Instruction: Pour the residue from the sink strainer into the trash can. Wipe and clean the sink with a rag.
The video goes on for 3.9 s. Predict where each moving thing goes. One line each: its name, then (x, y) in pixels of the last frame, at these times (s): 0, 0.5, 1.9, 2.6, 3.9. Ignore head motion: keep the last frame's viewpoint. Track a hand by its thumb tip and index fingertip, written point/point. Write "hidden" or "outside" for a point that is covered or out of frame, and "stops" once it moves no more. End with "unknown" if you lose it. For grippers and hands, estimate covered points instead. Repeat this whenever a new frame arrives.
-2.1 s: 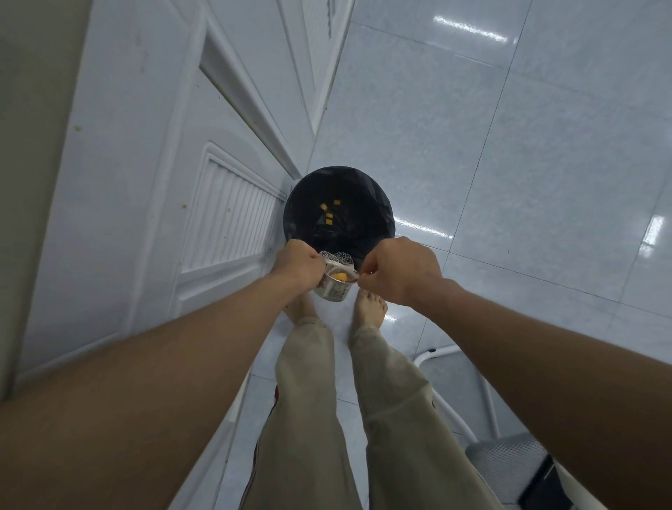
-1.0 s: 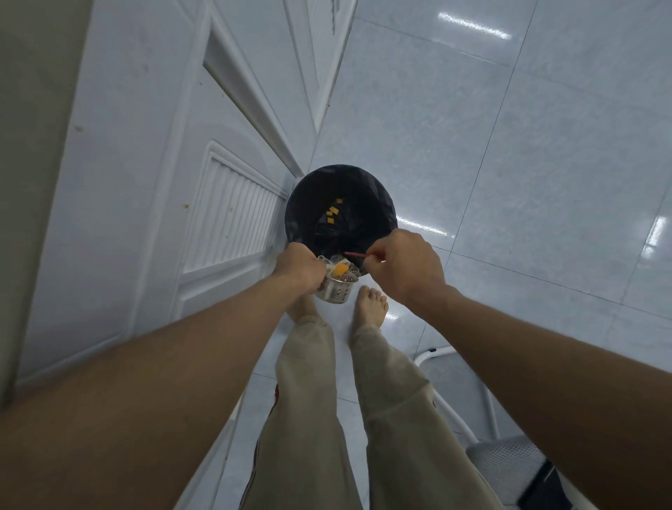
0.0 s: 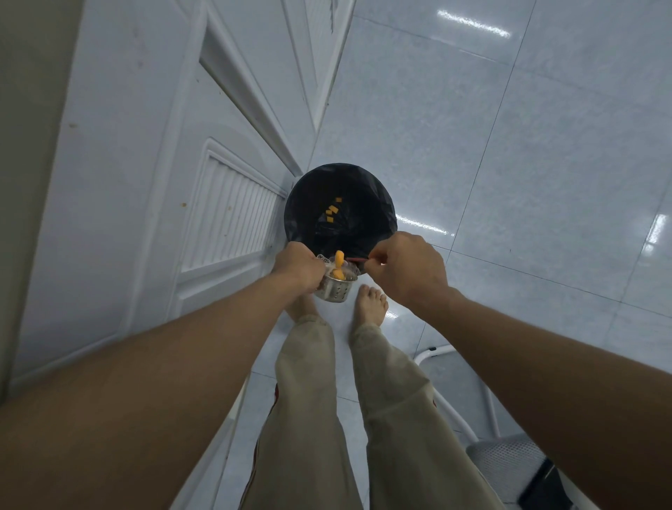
metal sink strainer basket: (337, 282) (337, 286) (340, 254) (351, 145) outside
thin red stick brush: (356, 260) hidden (369, 226) (394, 39) outside
left hand: (316, 262)/(319, 276) (319, 268)/(322, 282) (315, 245)/(320, 244) (299, 131)/(303, 131) outside
right hand: (371, 258)/(371, 268) (354, 276)/(363, 280) (359, 241)/(373, 261) (405, 121)/(399, 136) outside

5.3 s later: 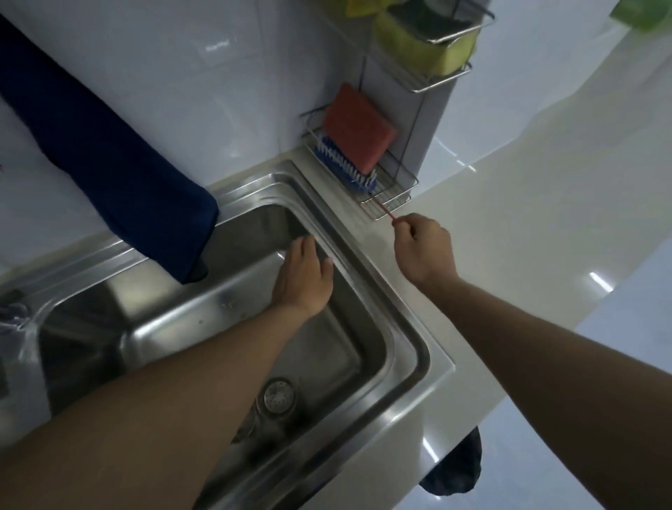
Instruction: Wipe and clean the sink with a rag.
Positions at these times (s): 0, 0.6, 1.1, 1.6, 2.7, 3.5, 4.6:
thin red stick brush: (385, 209) (396, 179) (392, 181) (397, 179) (408, 188) stops
blue rag: (110, 174) (110, 174) (110, 174) (110, 174) (110, 174) (115, 161) (78, 164)
left hand: (329, 254)/(311, 233) (351, 221)/(324, 199) (351, 221)/(325, 199) (355, 227)/(331, 202) (60, 160)/(33, 101) outside outside
right hand: (403, 223)/(390, 229) (412, 178)/(401, 182) (411, 177)/(403, 183) (410, 180)/(405, 183) (191, 159)/(218, 120) outside outside

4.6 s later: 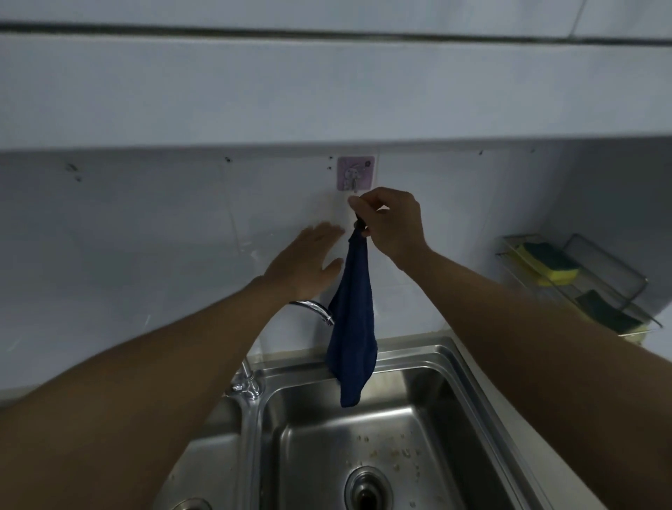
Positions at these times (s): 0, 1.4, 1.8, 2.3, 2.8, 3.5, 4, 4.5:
blue rag: (353, 321) (348, 399) (329, 464) (319, 482) (271, 501) (252, 490) (243, 479) (238, 485)
left hand: (339, 258)/(340, 226) (320, 455)/(309, 445) (305, 454)/(295, 463) outside/(215, 486) outside/(174, 477) outside outside/(159, 506) outside
right hand: (354, 200)/(357, 214) (395, 326)/(384, 330) (428, 480)/(403, 403) (360, 442)/(366, 388) outside/(333, 414) outside/(284, 450) (264, 477)/(258, 482) (244, 492)/(225, 488)

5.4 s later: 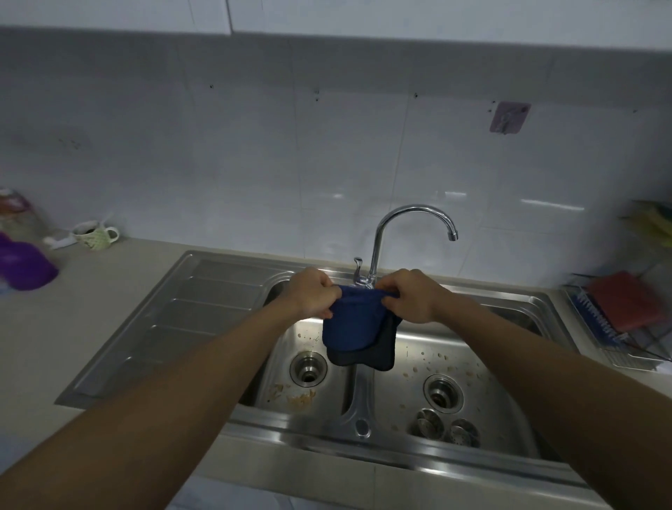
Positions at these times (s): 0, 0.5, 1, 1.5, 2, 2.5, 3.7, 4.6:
blue rag: (360, 324) (356, 312) (302, 287) (222, 345) (213, 375) (245, 314) (257, 294) (231, 377)
left hand: (333, 292)/(332, 299) (320, 288)/(320, 291) (259, 267)/(266, 268) (187, 354)/(192, 353) (181, 350)/(192, 346) (201, 331)/(199, 313) stops
right hand: (388, 300)/(379, 304) (372, 292)/(364, 290) (321, 263)/(306, 257) (240, 353)/(233, 344) (208, 364)/(236, 342) (246, 305)/(262, 292) (250, 292)/(258, 280) (238, 357)/(245, 344)

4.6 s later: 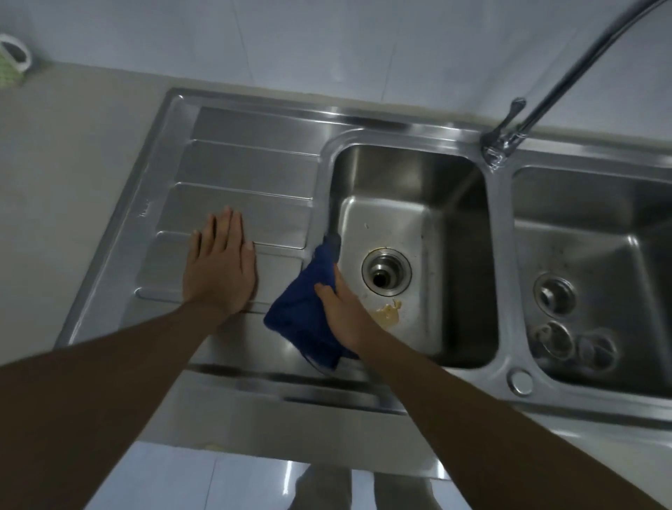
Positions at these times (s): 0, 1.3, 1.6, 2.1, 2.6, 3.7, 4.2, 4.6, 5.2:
blue rag: (309, 310) (464, 260) (466, 202) (419, 162) (411, 221) (398, 218) (355, 239) (354, 246) (378, 228)
left hand: (246, 244)/(233, 213) (343, 226)/(323, 195) (338, 226)/(323, 194) (340, 228)/(323, 195) (341, 229)/(322, 195) (344, 229)/(323, 195) (340, 227)/(322, 196) stops
right hand: (315, 282)/(317, 257) (454, 263)/(456, 260) (454, 218)/(454, 208) (435, 188)/(411, 154) (427, 227)/(424, 196) (402, 234)/(402, 213) (356, 260)/(345, 241) (357, 267)/(343, 249) (371, 249)/(369, 225)

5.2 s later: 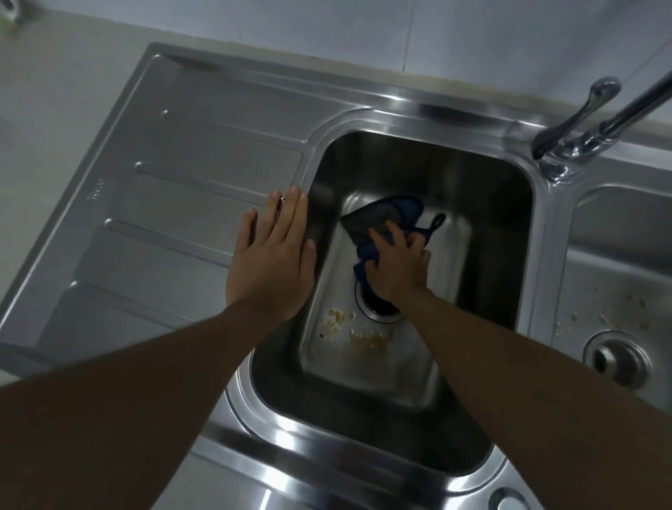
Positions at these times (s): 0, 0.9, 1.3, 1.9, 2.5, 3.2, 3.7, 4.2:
blue rag: (384, 237) (335, 346) (347, 330) (390, 249) (421, 274) (383, 312) (392, 325) (388, 324)
left hand: (309, 239)/(298, 195) (287, 240)/(287, 200) stops
right hand: (370, 261)/(374, 230) (340, 384)/(323, 357) (343, 370)/(333, 337) (366, 261)/(375, 231) (403, 268)/(435, 244) (383, 344)/(370, 307) (387, 334)/(370, 296) (370, 313)/(365, 268)

